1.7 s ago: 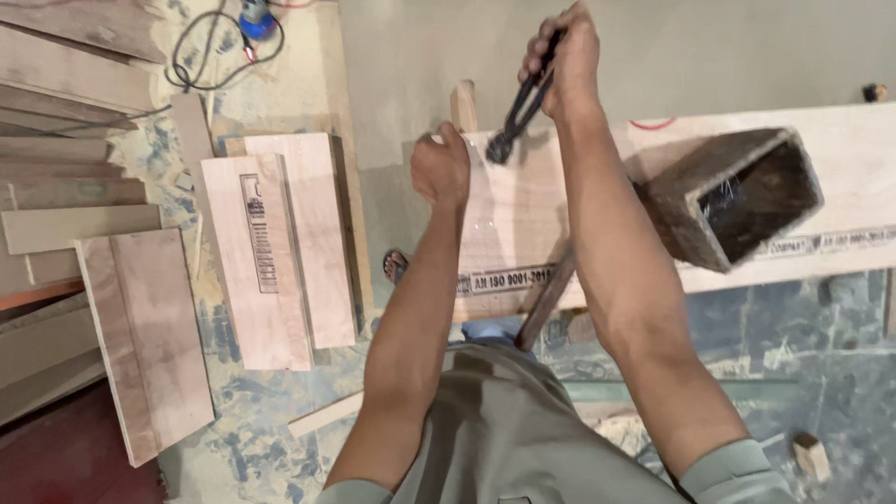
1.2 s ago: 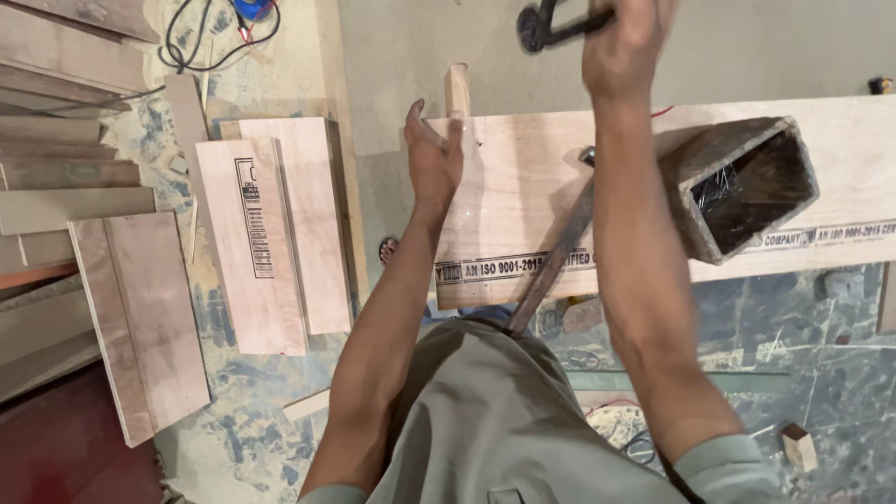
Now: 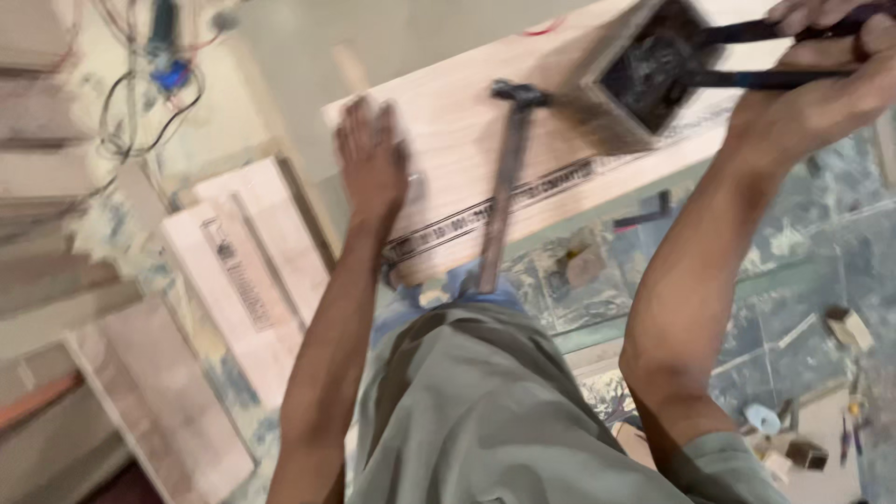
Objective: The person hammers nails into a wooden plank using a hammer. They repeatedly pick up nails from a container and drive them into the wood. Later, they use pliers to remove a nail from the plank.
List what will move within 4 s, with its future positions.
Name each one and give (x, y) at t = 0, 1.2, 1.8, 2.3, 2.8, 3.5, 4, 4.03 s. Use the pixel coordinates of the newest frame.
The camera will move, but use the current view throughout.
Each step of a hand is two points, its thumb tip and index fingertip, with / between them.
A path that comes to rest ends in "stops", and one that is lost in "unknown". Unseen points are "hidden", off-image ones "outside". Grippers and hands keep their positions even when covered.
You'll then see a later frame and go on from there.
black pincer pliers: (756, 56) (713, 98) stops
ball-peen hammer with wooden handle: (505, 182) (505, 182) (505, 182) (505, 182) (547, 157) (524, 159) (545, 157) (545, 155)
left hand: (400, 147)/(384, 106) (617, 73)/(607, 75) (676, 54)/(688, 46) (501, 84)/(497, 87) (431, 131)/(425, 129) (389, 139)/(399, 125) (518, 92)/(509, 99) (540, 80)/(530, 85)
right hand: (879, 38)/(826, 34) (783, 125)/(801, 110) (761, 122)/(779, 98) (562, 157)/(588, 139) (499, 164)/(526, 126) (506, 158)/(515, 119) (511, 161)/(525, 117) (510, 162)/(524, 118)

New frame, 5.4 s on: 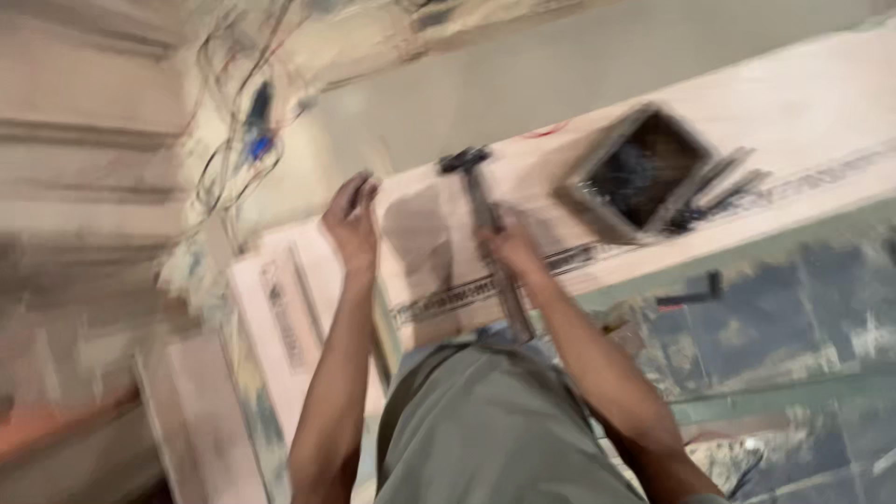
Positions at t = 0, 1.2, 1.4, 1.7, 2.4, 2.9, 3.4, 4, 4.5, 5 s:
ball-peen hammer with wooden handle: (490, 235) (432, 213) (431, 226) (430, 213) (433, 243) (427, 255) (441, 252) (465, 257) (424, 273) (426, 252)
small steel nail: hidden (360, 191) (358, 195) (355, 200) (368, 246) (368, 246) (368, 246) (368, 246) hidden hidden
left hand: (371, 187)/(369, 175) (401, 198)/(398, 190) (400, 199)/(399, 190) (390, 210)/(393, 198) (432, 297)/(436, 260) (430, 296)/(438, 268) (439, 295)/(445, 269) (437, 297)/(443, 269) (437, 303)/(444, 273) (435, 303)/(440, 265)
right hand: (480, 233)/(482, 221) (466, 248)/(469, 211) (466, 247)/(474, 224) (466, 247)/(476, 216) (463, 234)/(475, 219) (459, 249)/(471, 234) (478, 255)/(486, 239) (465, 262)/(476, 258) (460, 258)/(466, 241) (460, 253)/(471, 227)

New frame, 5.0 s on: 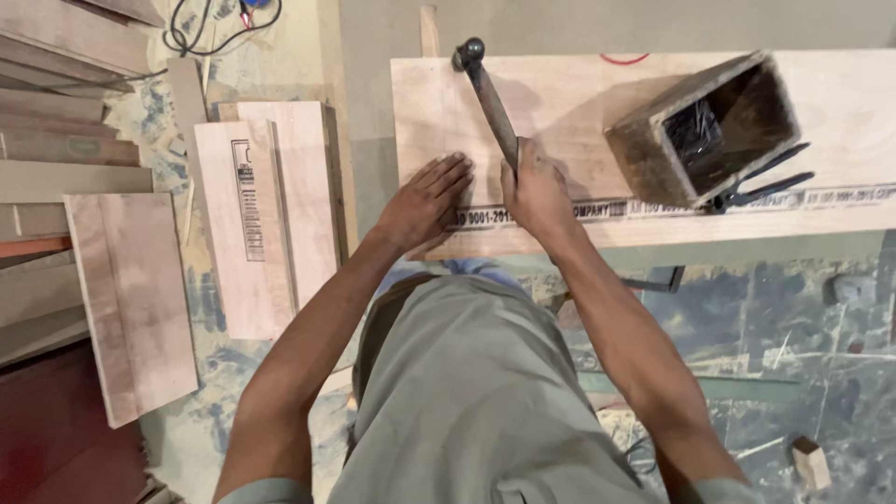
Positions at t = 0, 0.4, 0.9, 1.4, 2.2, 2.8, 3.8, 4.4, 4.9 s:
ball-peen hammer with wooden handle: (504, 133) (502, 134) (501, 136) (472, 115) (497, 210) (482, 212) (469, 210) (514, 287) (500, 264)
left hand: (453, 212)/(471, 173) (456, 205)/(473, 173) (452, 205)/(469, 175) (411, 194)/(417, 156) (438, 214)/(438, 176) (429, 273)/(436, 244) (423, 272)/(431, 250) (432, 274)/(439, 246) (445, 245)/(448, 216)
right hand: (506, 161)/(527, 135) (504, 163)/(521, 148) (500, 164)/(519, 150) (481, 141)/(500, 125) (498, 249)/(510, 211) (482, 244)/(486, 209) (474, 244)/(474, 203) (513, 324)/(526, 299) (504, 299)/(516, 256)

